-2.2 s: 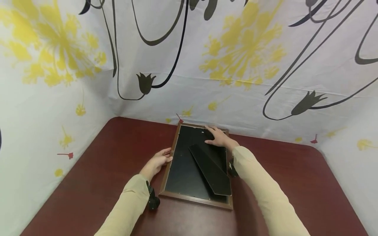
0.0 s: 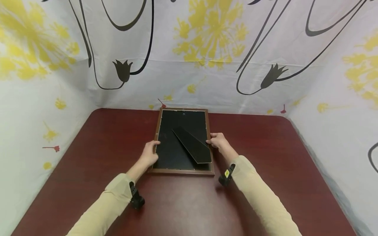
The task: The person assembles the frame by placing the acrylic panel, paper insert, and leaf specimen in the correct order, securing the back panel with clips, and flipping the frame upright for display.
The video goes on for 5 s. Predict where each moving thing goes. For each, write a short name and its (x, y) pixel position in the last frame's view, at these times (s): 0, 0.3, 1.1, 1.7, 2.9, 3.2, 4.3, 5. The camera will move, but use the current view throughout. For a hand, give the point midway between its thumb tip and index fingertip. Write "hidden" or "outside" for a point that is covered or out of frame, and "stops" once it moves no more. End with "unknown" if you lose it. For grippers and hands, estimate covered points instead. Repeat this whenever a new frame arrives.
wooden picture frame with leaf display: (182, 140) (183, 141) (185, 135) (190, 124) (189, 107) (189, 107) (190, 107) (193, 113)
right hand: (212, 137) (212, 137) (216, 134) (222, 124) (224, 109) (223, 112) (213, 135) (213, 145)

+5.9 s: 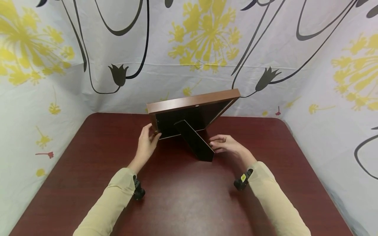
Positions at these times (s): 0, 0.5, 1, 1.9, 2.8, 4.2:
wooden picture frame with leaf display: (189, 117) (189, 117) (189, 117) (193, 115) (196, 114) (201, 117)
left hand: (161, 129) (157, 132) (160, 131) (165, 140) (187, 155) (177, 121)
right hand: (214, 142) (221, 124) (220, 116) (217, 107) unknown

